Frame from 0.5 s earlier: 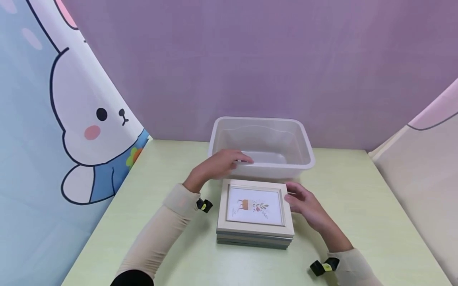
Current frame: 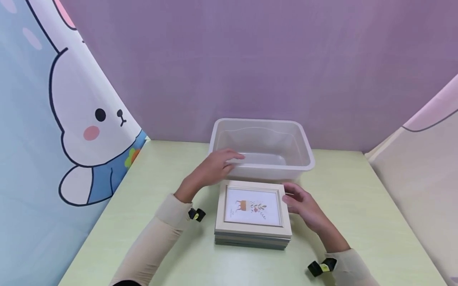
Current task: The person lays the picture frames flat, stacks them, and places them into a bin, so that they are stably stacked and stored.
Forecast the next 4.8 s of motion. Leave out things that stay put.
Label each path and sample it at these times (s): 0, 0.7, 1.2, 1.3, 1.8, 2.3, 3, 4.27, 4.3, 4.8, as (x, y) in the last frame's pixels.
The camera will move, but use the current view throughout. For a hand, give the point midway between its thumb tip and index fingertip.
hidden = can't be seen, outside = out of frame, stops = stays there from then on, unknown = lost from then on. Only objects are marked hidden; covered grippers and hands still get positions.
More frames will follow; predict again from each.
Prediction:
stack of picture frames: (253, 212) (253, 212) (253, 212) (253, 212) (254, 214) (254, 211) (257, 207) (276, 169) (276, 169) (283, 140)
left hand: (238, 162) (218, 190) (219, 194) (219, 195) (219, 198) (220, 196) (218, 191) (223, 145) (222, 144) (226, 116)
right hand: (281, 192) (282, 193) (284, 202) (284, 203) (285, 205) (284, 202) (292, 196) (323, 153) (324, 152) (332, 121)

